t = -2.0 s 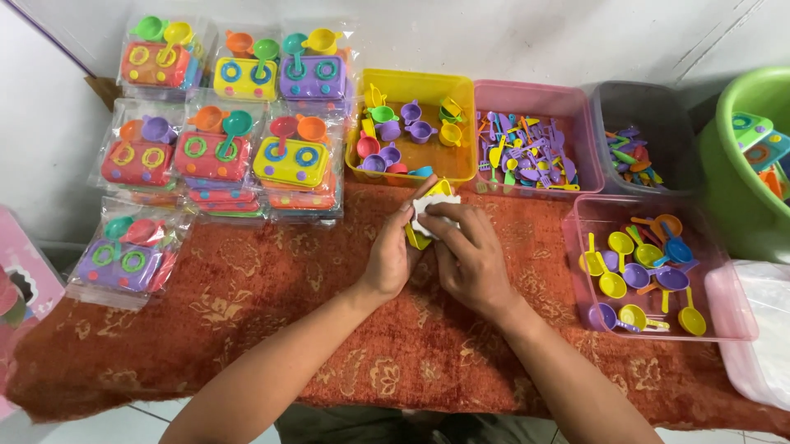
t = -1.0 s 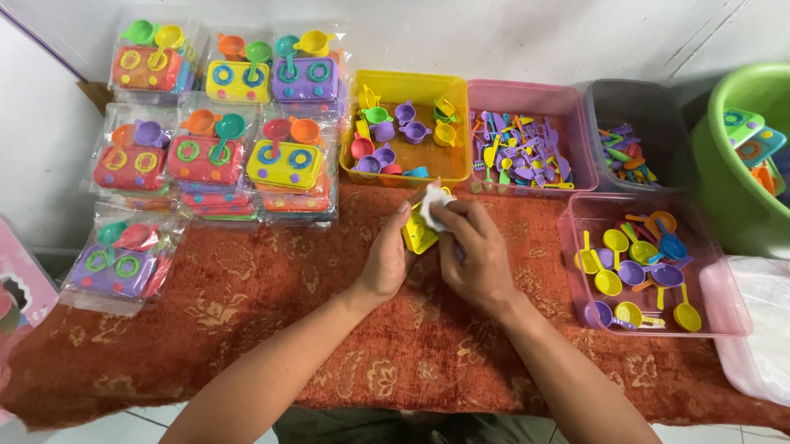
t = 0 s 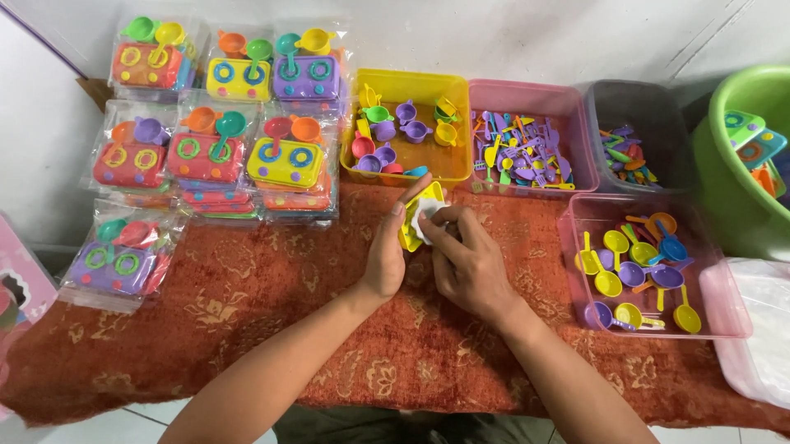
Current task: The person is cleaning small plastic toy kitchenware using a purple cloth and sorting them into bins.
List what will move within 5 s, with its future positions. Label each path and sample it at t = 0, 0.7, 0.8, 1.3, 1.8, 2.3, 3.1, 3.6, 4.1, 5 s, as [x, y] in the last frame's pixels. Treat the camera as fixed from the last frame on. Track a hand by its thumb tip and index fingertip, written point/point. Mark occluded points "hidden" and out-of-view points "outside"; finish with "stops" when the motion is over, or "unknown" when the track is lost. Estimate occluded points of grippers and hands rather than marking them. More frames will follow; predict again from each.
purple and white cloth: [430, 221] [425, 227] [429, 228] [435, 230] [427, 248] [424, 235] [436, 216] [436, 214] [428, 220] [434, 253]
right hand: [437, 235]/[417, 222] [444, 244]/[419, 228] [446, 240]/[421, 228] [447, 243]/[423, 226] [426, 263]/[405, 247] [431, 246]/[412, 226] [443, 238]/[429, 209] [452, 223]/[433, 199] [443, 236]/[425, 211] [429, 252]/[422, 233]

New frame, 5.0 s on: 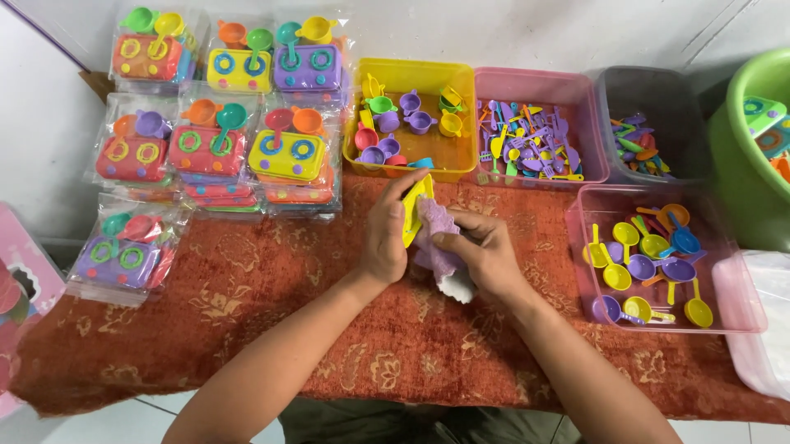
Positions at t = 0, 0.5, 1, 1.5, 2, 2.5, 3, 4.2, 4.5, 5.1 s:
yellow toy stove: [413, 207] [416, 212] [420, 210] [422, 208] [427, 211] [427, 204] [421, 213] [428, 222] [421, 212] [423, 213]
purple and white cloth: [439, 245] [422, 232] [421, 233] [435, 250] [419, 238] [433, 258] [444, 251] [439, 244] [460, 245] [448, 240]
left hand: [396, 201]/[428, 167] [385, 195]/[429, 176] [388, 192]/[432, 176] [392, 192]/[432, 168] [399, 195]/[449, 182] [416, 213]/[444, 167] [392, 191]/[440, 175] [414, 206]/[450, 178] [402, 200]/[434, 170] [413, 204]/[443, 178]
right hand: [434, 244]/[427, 224] [438, 236]/[415, 221] [439, 244]/[413, 230] [439, 249]/[420, 238] [433, 250]/[408, 237] [432, 251]/[419, 229] [445, 240]/[437, 225] [445, 229]/[432, 206] [469, 210]/[463, 191] [454, 231]/[438, 214]

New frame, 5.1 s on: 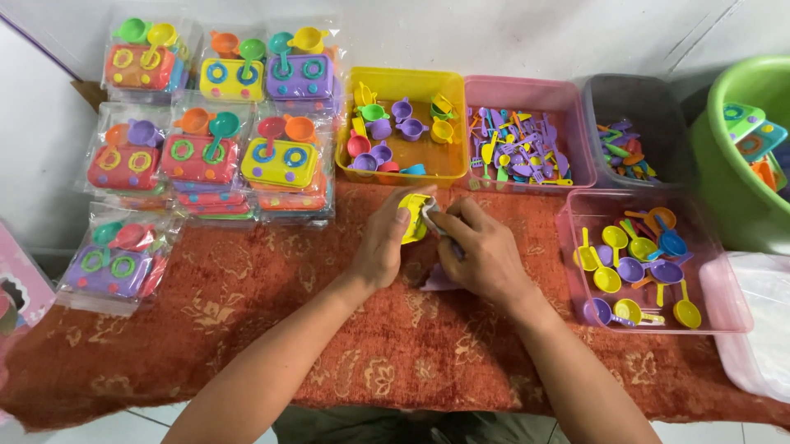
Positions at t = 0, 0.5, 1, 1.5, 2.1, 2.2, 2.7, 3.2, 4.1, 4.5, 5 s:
yellow toy stove: [415, 218] [403, 219] [406, 207] [409, 210] [400, 215] [398, 215] [398, 221] [398, 219] [405, 223] [403, 220] [415, 207]
purple and white cloth: [439, 244] [425, 240] [425, 253] [420, 257] [415, 261] [417, 259] [422, 243] [411, 250] [416, 232] [431, 234] [440, 234]
left hand: [405, 209]/[435, 184] [381, 189]/[419, 227] [373, 194]/[420, 172] [388, 190]/[430, 177] [391, 206]/[415, 174] [387, 203]/[414, 175] [389, 201]/[423, 181] [383, 196]/[417, 174] [391, 200]/[425, 182] [388, 192]/[421, 177] [393, 181]/[418, 179]
right hand: [446, 236]/[430, 219] [422, 245]/[419, 235] [406, 251]/[408, 244] [408, 253]/[406, 244] [399, 268]/[398, 258] [404, 265]/[399, 255] [421, 242]/[409, 228] [404, 258]/[391, 238] [414, 243]/[401, 225] [428, 233]/[420, 215] [433, 221]/[436, 211]

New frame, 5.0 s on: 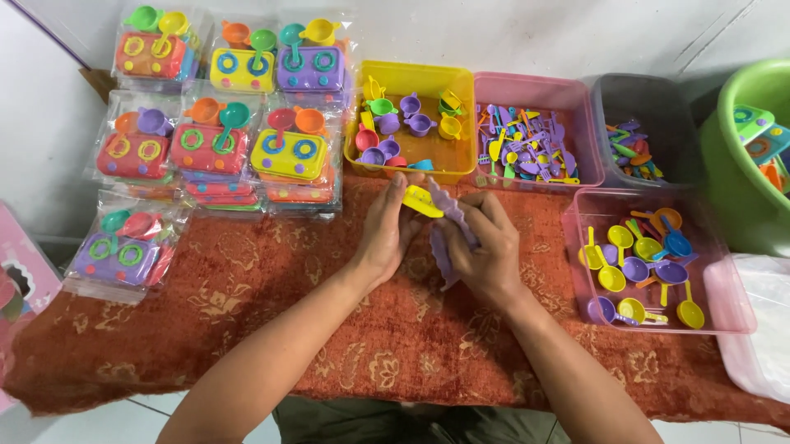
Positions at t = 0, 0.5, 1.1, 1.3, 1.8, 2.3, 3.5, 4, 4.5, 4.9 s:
purple and white cloth: [447, 229] [438, 201] [451, 193] [443, 210] [429, 219] [450, 214] [427, 216] [421, 211] [436, 219] [437, 220]
left hand: [401, 176]/[426, 174] [407, 174]/[438, 178] [426, 204]/[433, 164] [431, 202]/[434, 165] [422, 196]/[430, 159] [439, 206]/[432, 177] [388, 165]/[424, 167] [387, 172]/[427, 157] [403, 171]/[434, 163] [376, 173]/[413, 159]
right hand: [440, 217]/[444, 207] [435, 226]/[426, 197] [450, 209]/[447, 169] [448, 224]/[437, 179] [407, 253]/[427, 182] [444, 217]/[442, 183] [427, 228]/[420, 187] [422, 231]/[414, 186] [408, 245]/[399, 201] [404, 249]/[392, 201]

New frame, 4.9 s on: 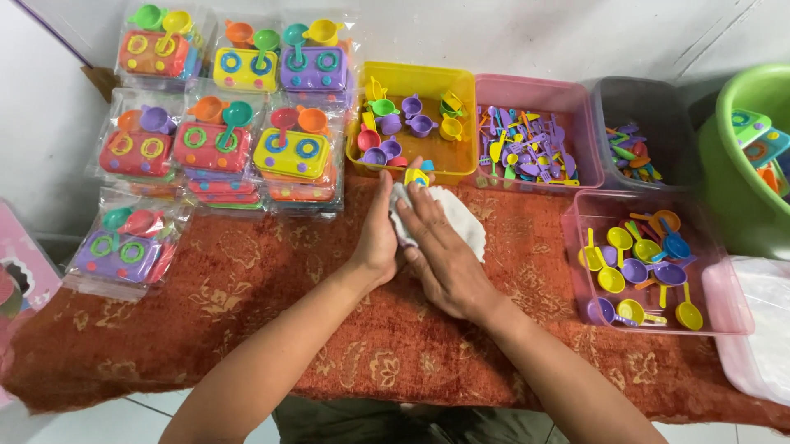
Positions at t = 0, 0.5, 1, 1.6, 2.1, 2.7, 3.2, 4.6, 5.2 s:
yellow toy stove: [416, 194] [407, 197] [414, 200] [420, 206] [469, 262] [461, 264] stops
purple and white cloth: [439, 221] [436, 215] [446, 210] [504, 189] [538, 147] [443, 212] [446, 212] [428, 215] [430, 215]
left hand: [379, 173]/[416, 161] [360, 162]/[423, 155] [400, 176]/[423, 157] [429, 190]/[421, 160] [475, 249]/[473, 236] [445, 209]/[470, 188] [403, 165]/[472, 163] [409, 164]/[458, 170] [392, 176]/[454, 183]
right hand: [406, 249]/[395, 201] [405, 255]/[406, 204] [429, 234]/[426, 187] [551, 180]/[525, 175] [588, 117]/[586, 98] [631, 124]/[631, 115] [633, 112]/[637, 110] [457, 202]/[444, 202] [458, 207]/[442, 205]

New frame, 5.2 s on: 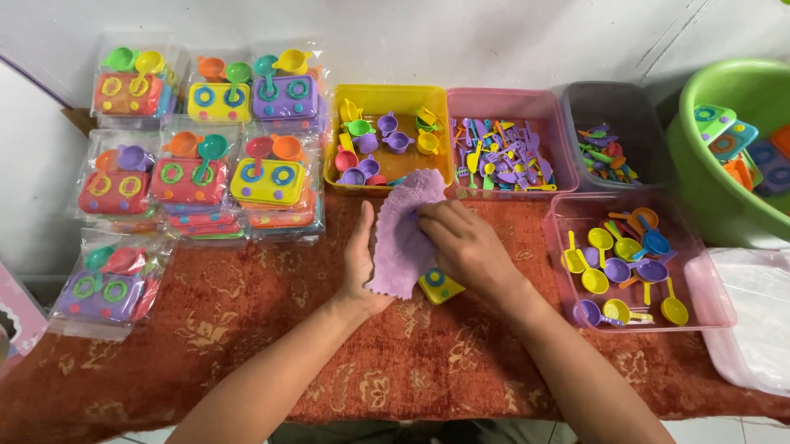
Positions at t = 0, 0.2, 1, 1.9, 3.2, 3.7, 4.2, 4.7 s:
left hand: [363, 198]/[426, 201] [364, 197]/[411, 212] [362, 189]/[407, 205] [374, 192]/[416, 195] [371, 201]/[411, 197] [397, 221]/[412, 214] [411, 224]/[424, 213] [408, 220]/[419, 213]
right hand: [432, 224]/[416, 223] [408, 245]/[393, 243] [427, 220]/[423, 214] [441, 209]/[452, 200] [430, 232]/[411, 221] [438, 231]/[429, 210] [433, 231]/[424, 215] [425, 234]/[416, 228]

